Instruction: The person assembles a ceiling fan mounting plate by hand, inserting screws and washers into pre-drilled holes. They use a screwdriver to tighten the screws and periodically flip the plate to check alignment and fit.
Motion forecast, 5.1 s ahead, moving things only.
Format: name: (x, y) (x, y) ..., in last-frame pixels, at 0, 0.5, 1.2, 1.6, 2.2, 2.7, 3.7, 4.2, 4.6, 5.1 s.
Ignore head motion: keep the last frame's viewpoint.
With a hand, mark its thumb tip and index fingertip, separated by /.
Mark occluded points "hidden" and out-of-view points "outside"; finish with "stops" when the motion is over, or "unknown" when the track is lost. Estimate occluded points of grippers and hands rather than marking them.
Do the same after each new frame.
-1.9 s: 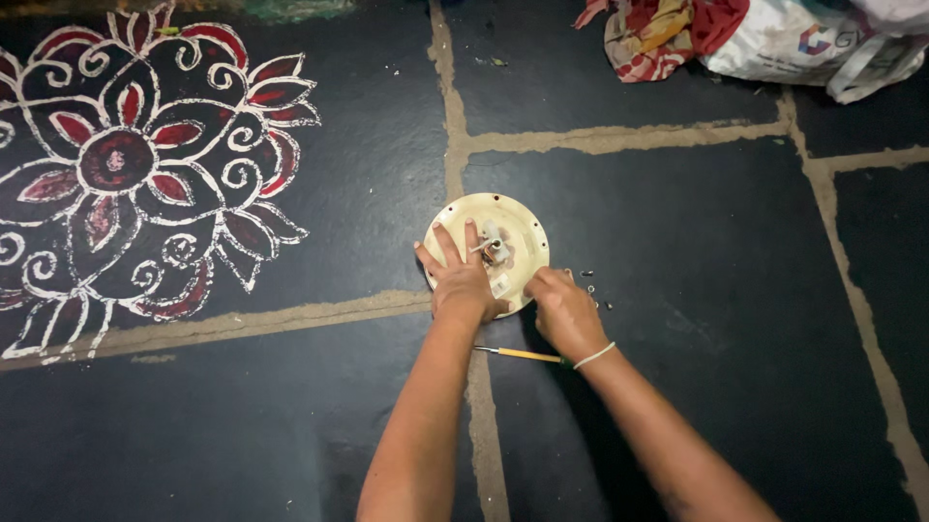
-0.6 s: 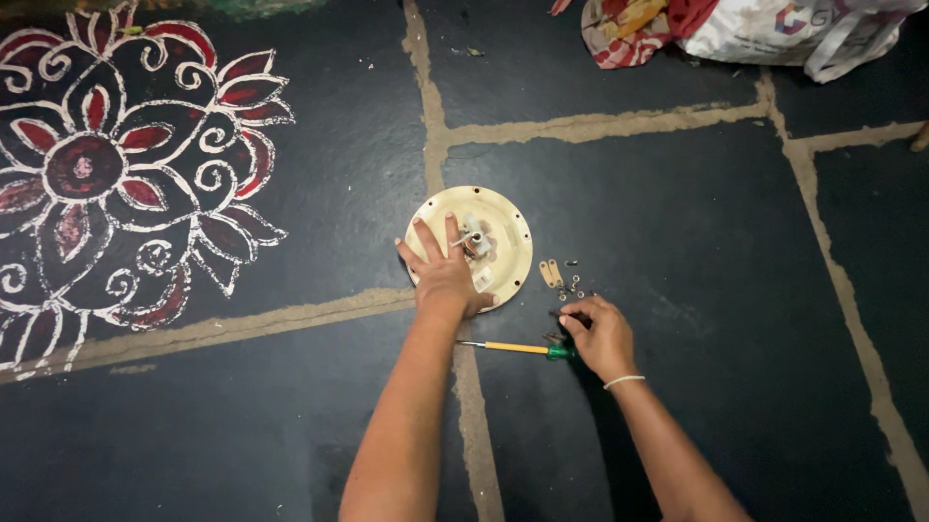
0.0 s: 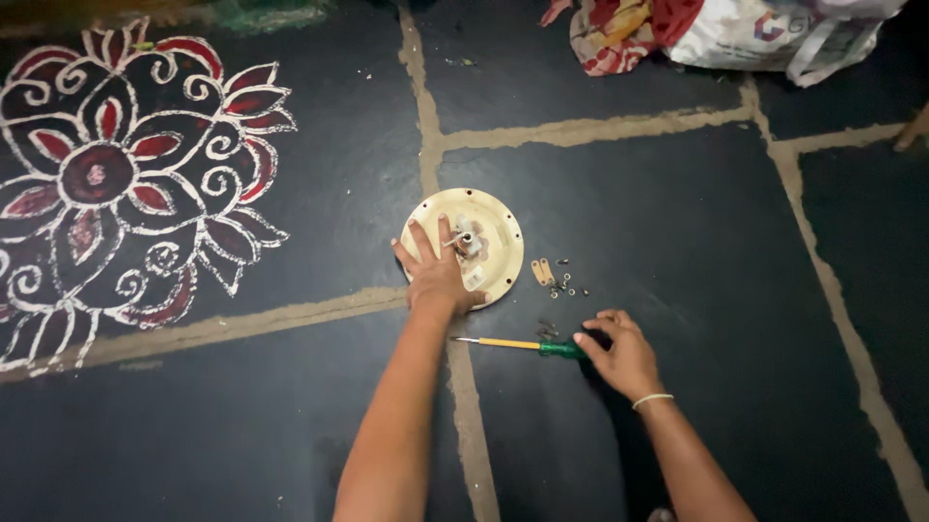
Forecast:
left hand: (489, 304)/(439, 220) (429, 298)/(391, 232) (497, 244)/(451, 199) (485, 255)/(432, 203) (499, 249)/(447, 183) (475, 258)/(445, 199) (480, 246)/(464, 208) (489, 226)/(472, 217) (481, 228)/(471, 231) (470, 204)/(465, 224)
right hand: (575, 338)/(587, 324) (574, 373)/(581, 332) (560, 383)/(573, 292) stops

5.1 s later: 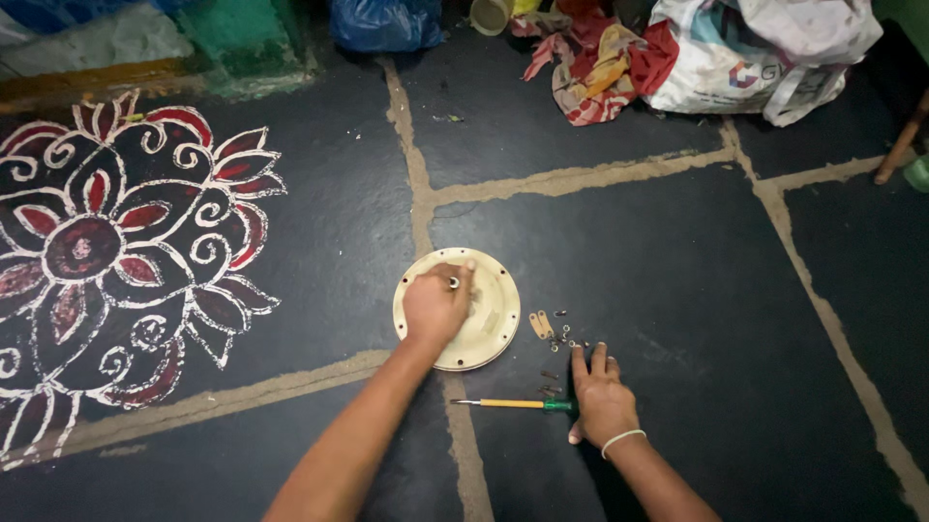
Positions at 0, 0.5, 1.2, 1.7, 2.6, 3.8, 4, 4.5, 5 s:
cream round ceiling fan housing plate: (457, 309) (444, 300) (447, 307) (478, 321) (482, 316) (461, 321) (463, 320) (478, 315) (475, 314)
left hand: (470, 265)/(466, 283) (459, 265)/(448, 284) (478, 300)/(459, 284) (472, 288)/(463, 295) (462, 289)/(458, 298) (443, 295)/(438, 257) (462, 303)/(443, 252) (490, 320)/(454, 263) (484, 331)/(446, 272)
right hand: (576, 442)/(580, 345) (576, 440)/(578, 343) (578, 441)/(580, 345) (579, 439)/(580, 343) (505, 327)/(516, 290) (474, 334)/(477, 296) (484, 329)/(483, 294) (522, 315)/(511, 288) (512, 321)/(516, 292)

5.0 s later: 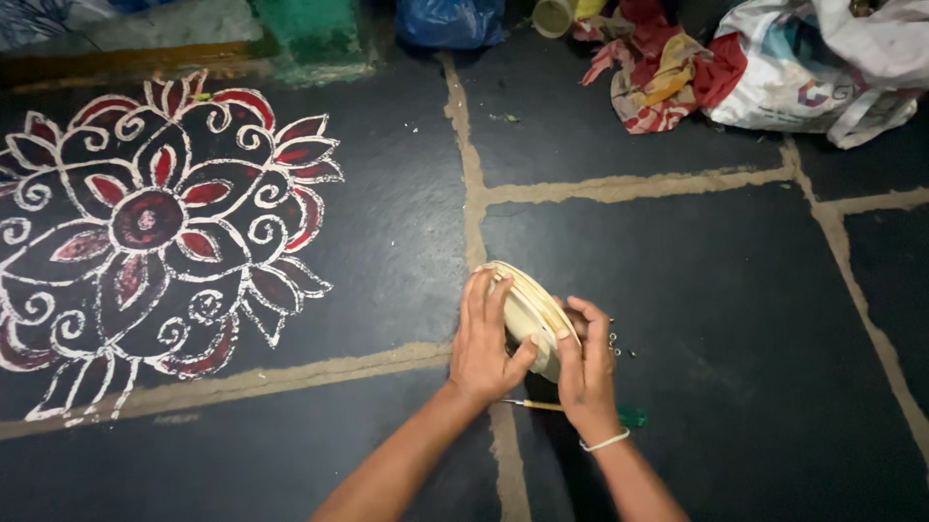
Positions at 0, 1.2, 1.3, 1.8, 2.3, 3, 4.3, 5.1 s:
cream round ceiling fan housing plate: (528, 320) (526, 326) (526, 326) (524, 343) (531, 333) (524, 343) (522, 340) (534, 296)
left hand: (536, 338)/(503, 276) (545, 334)/(509, 274) (546, 334)/(508, 275) (506, 367)/(478, 333) (513, 353)/(513, 347) (503, 363)/(504, 362) (520, 383)/(475, 302) (534, 337)/(507, 291)
right hand: (566, 331)/(570, 302) (562, 335)/(566, 312) (561, 338)/(569, 316) (558, 369)/(559, 335) (531, 365)/(562, 321) (550, 371)/(563, 336) (561, 336)/(559, 320) (567, 349)/(567, 312)

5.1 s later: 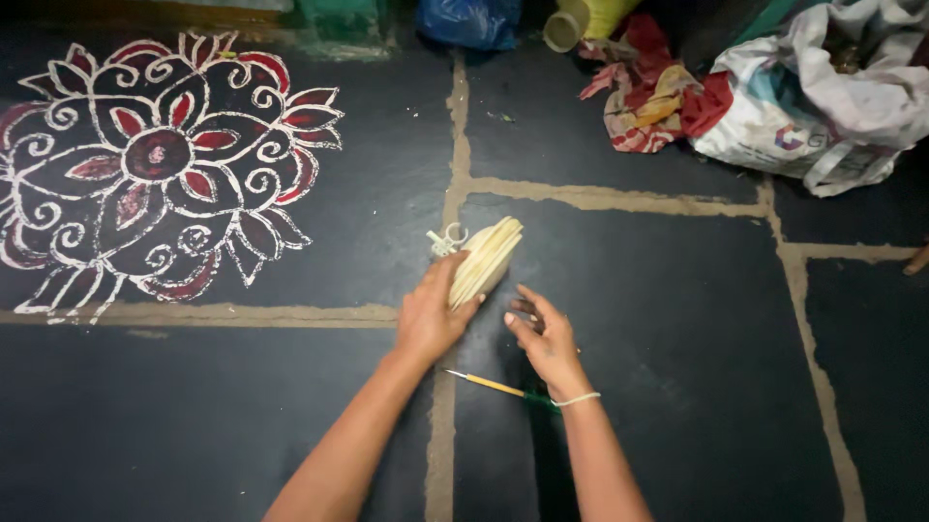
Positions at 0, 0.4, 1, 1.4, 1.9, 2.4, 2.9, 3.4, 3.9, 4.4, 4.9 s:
cream round ceiling fan housing plate: (485, 264) (466, 317) (480, 317) (508, 305) (518, 294) (504, 293) (490, 309) (483, 308) (483, 313) (484, 310) (488, 328)
left hand: (478, 300)/(462, 254) (444, 320)/(423, 289) (451, 338)/(447, 307) (507, 333)/(500, 292) (543, 328)/(464, 266) (493, 326)/(471, 286) (453, 342)/(444, 290) (454, 349)/(447, 304) (454, 353)/(442, 307) (464, 348)/(444, 312) (462, 325)/(449, 274)
right hand: (510, 321)/(519, 291) (495, 346)/(515, 312) (469, 376)/(512, 311) (511, 353)/(532, 300) (556, 316)/(553, 290) (538, 318)/(538, 291) (520, 342)/(524, 309) (509, 333)/(513, 306) (515, 330)/(518, 307) (529, 314)/(524, 303) (530, 320)/(520, 308)

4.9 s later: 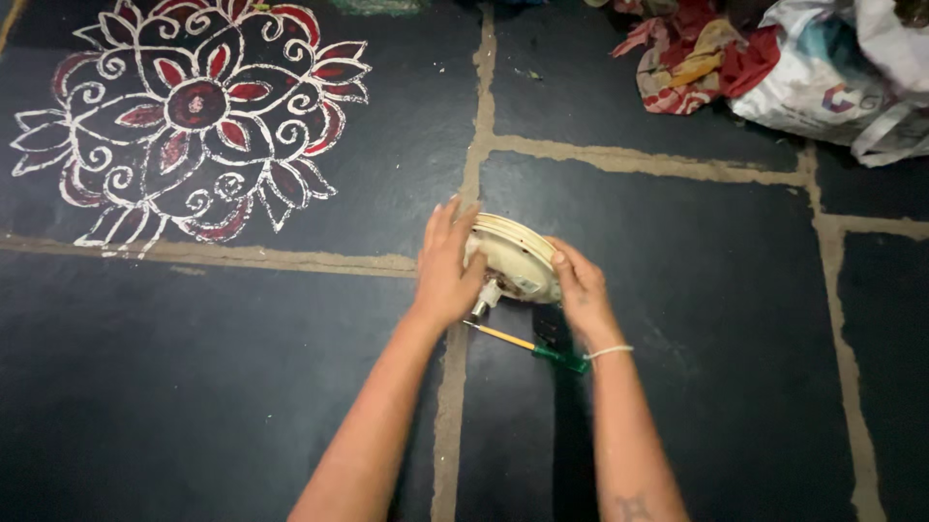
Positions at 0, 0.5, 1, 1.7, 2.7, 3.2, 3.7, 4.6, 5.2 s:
cream round ceiling fan housing plate: (512, 260) (515, 259) (519, 257) (509, 258) (503, 237) (464, 251) stops
yellow screwdriver with green handle: (524, 344) (524, 344) (524, 344) (524, 344) (524, 344) (526, 339) (529, 338) (576, 308) (565, 302)
left hand: (487, 255)/(476, 203) (499, 253)/(502, 229) (510, 269)/(511, 225) (495, 259)/(506, 215) (491, 261)/(471, 215) (433, 268)/(428, 265) (455, 254)/(423, 222) (492, 252)/(466, 218) (489, 251)/(471, 222)
right hand: (555, 253)/(545, 243) (523, 284)/(545, 269) (523, 289)/(537, 273) (515, 290)/(528, 271) (504, 275)/(525, 249) (544, 351)/(551, 329) (549, 357)/(551, 336) (602, 317)/(586, 314) (569, 304)/(569, 307)

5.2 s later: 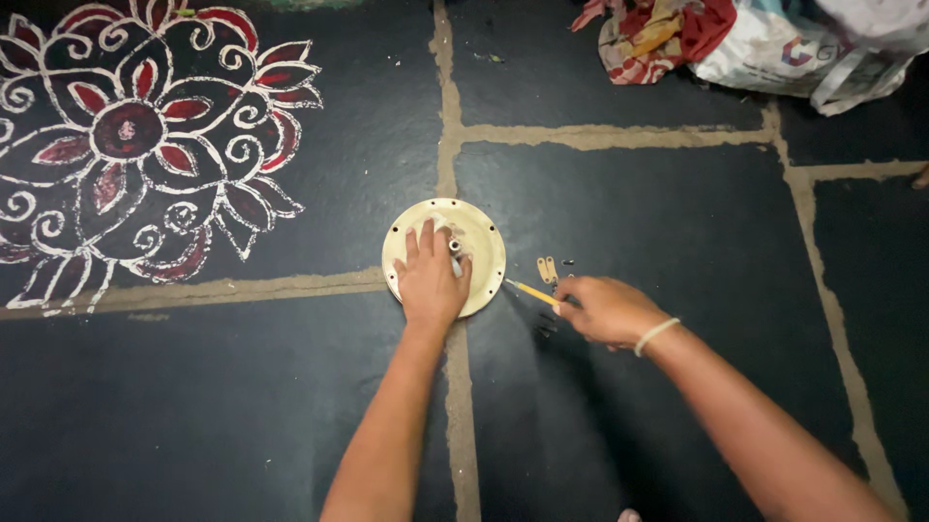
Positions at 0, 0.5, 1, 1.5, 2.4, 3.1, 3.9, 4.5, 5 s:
yellow screwdriver with green handle: (552, 300) (550, 292) (567, 300) (521, 284) (566, 302) (519, 280) (557, 289) (563, 315) (557, 329)
left hand: (468, 261)/(445, 233) (457, 258)/(443, 232) (450, 256)/(434, 231) (458, 264)/(445, 231) (451, 259)/(435, 233) (462, 269)/(447, 232) (451, 263)/(433, 237) (466, 270)/(428, 232) (464, 272)/(414, 234)
right hand: (559, 310)/(559, 311) (555, 303)/(558, 301) (587, 311)/(577, 310) (539, 298)/(545, 292) (582, 313)/(581, 314) (539, 304)/(541, 307) (572, 302)/(578, 299) (576, 328)/(583, 319) (569, 341)/(570, 333)

